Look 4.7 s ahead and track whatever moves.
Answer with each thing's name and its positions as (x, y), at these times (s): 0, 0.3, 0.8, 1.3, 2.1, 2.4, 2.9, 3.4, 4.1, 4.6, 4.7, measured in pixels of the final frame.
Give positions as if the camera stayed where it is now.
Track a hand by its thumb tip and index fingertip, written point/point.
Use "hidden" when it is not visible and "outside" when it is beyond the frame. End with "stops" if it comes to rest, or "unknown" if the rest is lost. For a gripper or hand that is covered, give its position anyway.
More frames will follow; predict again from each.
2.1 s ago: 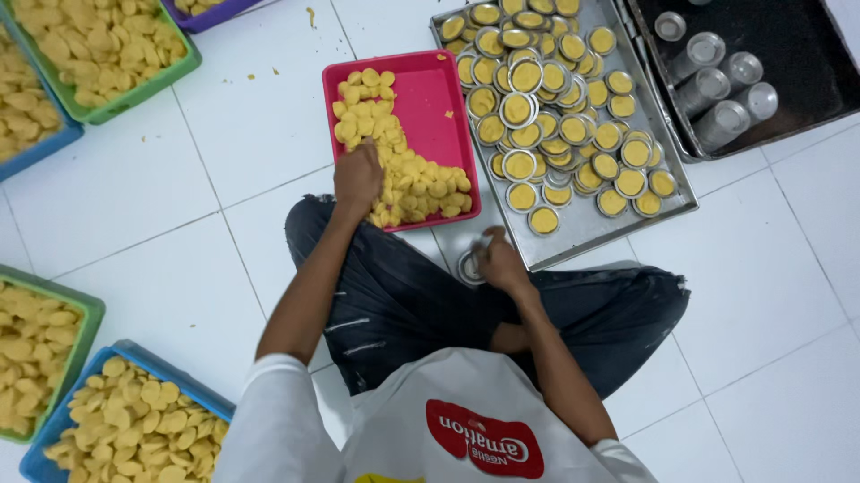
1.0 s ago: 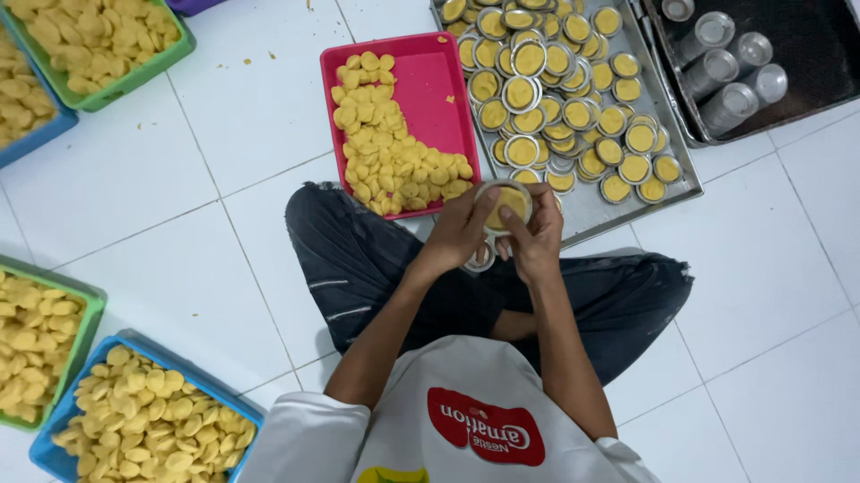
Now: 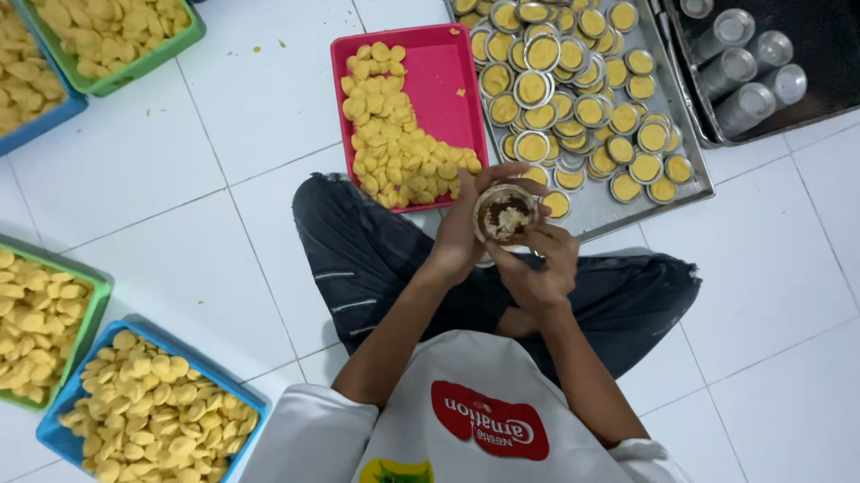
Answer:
round metal tart mold: (507, 215) (520, 204) (454, 239) (477, 223) (698, 297) (732, 335) (742, 337) (734, 339) (726, 342) (741, 335) (743, 337)
round metal tart mold: (482, 253) (481, 253) (480, 252) (479, 249) (700, 334) (686, 363) (692, 341) (684, 344) (713, 363) (694, 341) (695, 340)
left hand: (464, 180)/(528, 173) (509, 189)/(529, 188) (441, 219)/(464, 223) (454, 206)/(483, 213) (697, 275)/(702, 278) (720, 307)/(738, 318) (726, 307)/(756, 321) (720, 318)/(729, 317) (712, 311)/(718, 318) (725, 304)/(739, 312) (725, 308)/(739, 314)
right hand: (507, 236)/(507, 240) (507, 234)/(512, 226) (493, 252)/(496, 245) (490, 243)/(492, 241) (705, 356)/(722, 361) (695, 377)/(707, 371) (694, 356)/(712, 349) (690, 346)/(717, 337) (713, 376)/(737, 371) (685, 355)/(710, 344) (686, 356)/(709, 347)

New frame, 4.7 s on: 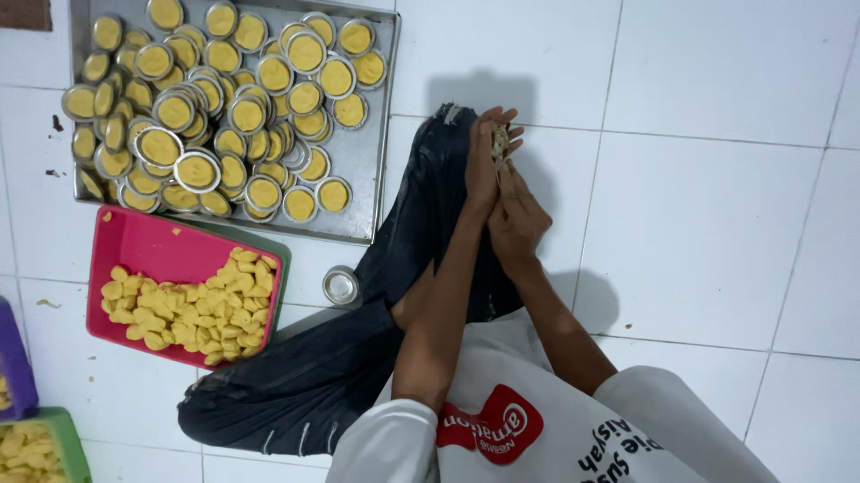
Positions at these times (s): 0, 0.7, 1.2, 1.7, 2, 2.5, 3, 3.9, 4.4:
round metal tart mold: (499, 141) (499, 143) (505, 145) (507, 149) (502, 157) (443, 190) (334, 289) (166, 324) (166, 324)
round metal tart mold: (500, 165) (534, 150) (558, 134) (583, 119) (628, 127) (580, 157) (517, 176) (359, 264) (374, 282)
left hand: (480, 117)/(502, 96) (471, 121)/(505, 95) (477, 121)/(523, 102) (473, 113)/(529, 102) (472, 132)/(532, 133) (413, 168)/(468, 160) (299, 289)/(323, 270) (329, 281)/(347, 275) (299, 260)/(304, 259)
right hand: (505, 189)/(500, 171) (543, 162)/(547, 144) (511, 177)/(501, 161) (593, 121)/(598, 102) (628, 121)/(627, 111) (592, 153)/(594, 152) (504, 169)/(500, 189) (356, 250)/(350, 250) (369, 271)/(367, 273)

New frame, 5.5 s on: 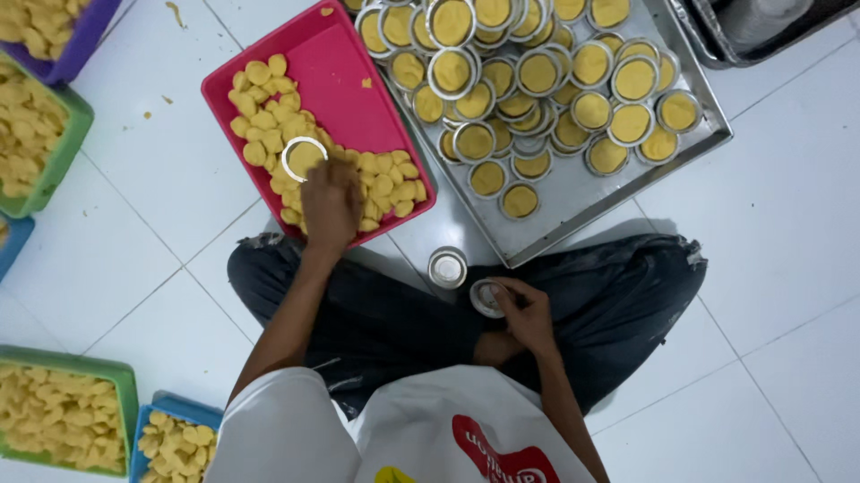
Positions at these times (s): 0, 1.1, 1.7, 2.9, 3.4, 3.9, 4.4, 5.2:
round metal tart mold: (304, 158) (606, 175) stops
round metal tart mold: (490, 297) (477, 298) (479, 309) (441, 358) (597, 168) (613, 165) stops
round metal tart mold: (447, 267) (447, 267) (447, 267) (447, 267) (447, 267) (441, 272) (442, 282) (456, 315)
yellow dough piece: (304, 158) (606, 175) stops
yellow dough piece: hidden hidden (377, 171) (441, 360) (597, 168) (615, 165) stops
yellow dough piece: hidden hidden hidden hidden (360, 208) (351, 211) (412, 292) (431, 355)
left hand: (358, 194)/(353, 179) (372, 183)/(365, 159) (397, 172)/(388, 153) (451, 315)/(474, 307) (401, 208)/(396, 191) (379, 178)/(366, 180) (432, 259)/(436, 253) (463, 308)/(460, 318)
right hand: (494, 293)/(490, 286) (492, 289)/(490, 279) (493, 287)/(489, 282) (465, 315)/(461, 296) (595, 217)/(580, 210) (457, 266)/(453, 252) (465, 277)/(450, 260) (489, 284)/(479, 273)

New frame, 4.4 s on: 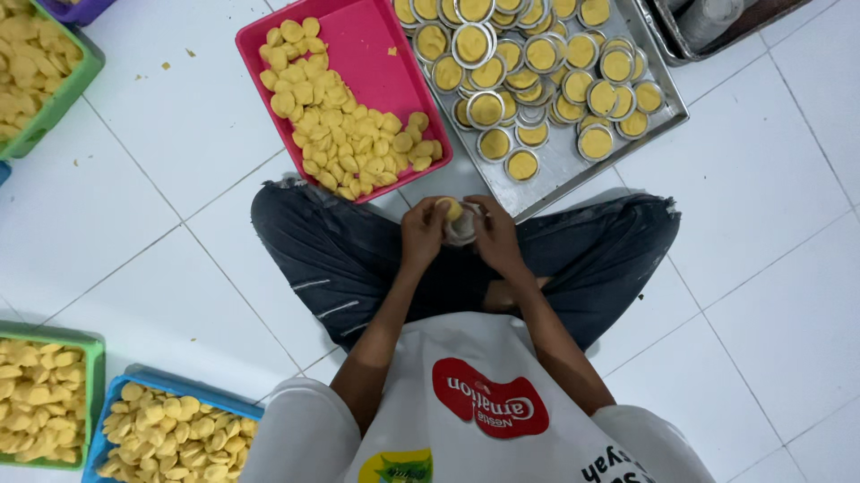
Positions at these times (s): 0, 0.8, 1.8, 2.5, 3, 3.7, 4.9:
round metal tart mold: (460, 223) (500, 211) (609, 91) (631, 80) stops
round metal tart mold: hidden hidden (453, 228) (451, 229) (483, 185) (482, 205) (586, 99)
yellow dough piece: (449, 209) (500, 212) (610, 90) (631, 80) stops
yellow dough piece: hidden hidden hidden (371, 117) (487, 187) (483, 205) (586, 99)
left hand: (449, 205)/(451, 202) (504, 207)/(499, 222) (434, 163)/(437, 174) (392, 118)/(354, 106) (492, 187)/(487, 178) (477, 197)/(487, 208) (409, 167)/(399, 152)
right hand: (483, 216)/(468, 202) (513, 207)/(503, 200) (577, 153)/(567, 154) (460, 227)/(466, 210) (517, 175)/(500, 169) (485, 204)/(485, 189) (460, 224)/(463, 211)

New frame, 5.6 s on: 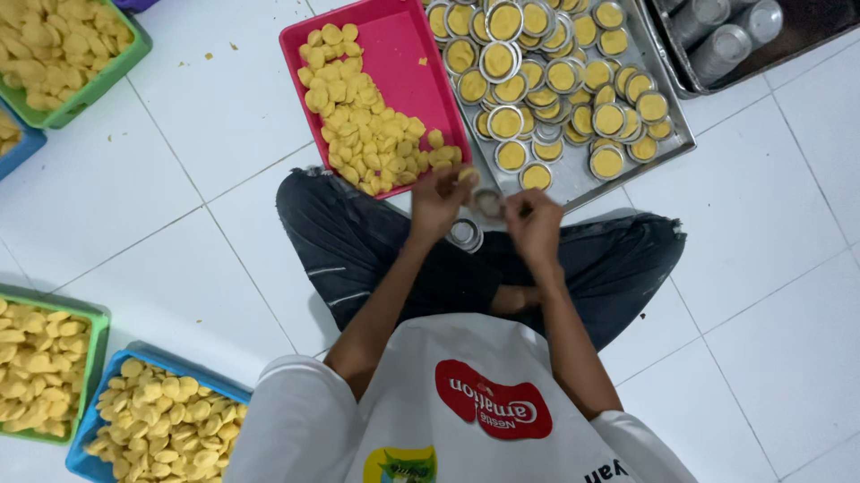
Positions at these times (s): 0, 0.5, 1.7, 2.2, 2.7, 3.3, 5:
round metal tart mold: (488, 204) (529, 195) (500, 236) (601, 116) stops
round metal tart mold: hidden (488, 213) (488, 213) (488, 213) (487, 209) (493, 195) (625, 30)
yellow dough piece: (466, 176) (482, 198) (500, 238) (601, 116) stops
yellow dough piece: hidden hidden hidden hidden (427, 136) (479, 184) (625, 30)
left hand: (479, 180)/(473, 168) (479, 194)/(483, 197) (491, 240)/(502, 254) (451, 164)/(453, 143) (438, 127)/(426, 133) (473, 188)/(478, 188) unknown
right hand: (508, 208)/(510, 211) (547, 194)/(540, 183) (516, 221)/(512, 222) (510, 226)/(506, 218) (482, 220)/(488, 206) (515, 189)/(507, 183) (451, 229)/(458, 215)

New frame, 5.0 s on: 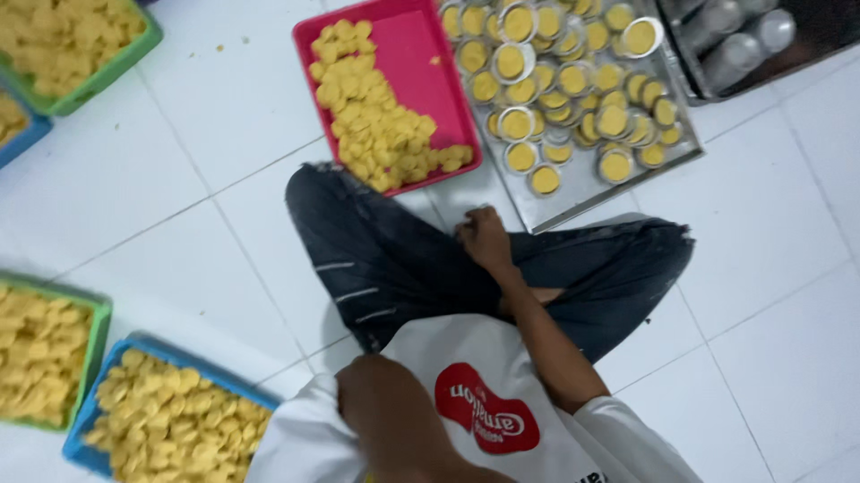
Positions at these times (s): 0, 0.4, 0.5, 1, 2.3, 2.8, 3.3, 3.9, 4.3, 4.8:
round metal tart mold: (465, 233) (469, 236) (468, 233) (471, 235) (494, 218) (502, 222) (642, 86) (639, 66) stops
round metal tart mold: hidden hidden hidden hidden hidden hidden (465, 239) (463, 238) (492, 200) (480, 206)
yellow dough piece: hidden hidden hidden hidden (498, 220) (503, 223) (642, 86) (639, 66) stops
yellow dough piece: hidden hidden hidden hidden hidden hidden hidden (394, 155) (388, 151) (481, 207)
right hand: (460, 232)/(468, 218) (480, 237)/(478, 220) (475, 237)/(478, 224) (479, 234)/(486, 217) (517, 216)/(506, 217) (500, 227)/(504, 211) (547, 195)/(542, 187) (471, 236)/(478, 224) (507, 206)/(507, 202) (511, 199)/(497, 200)

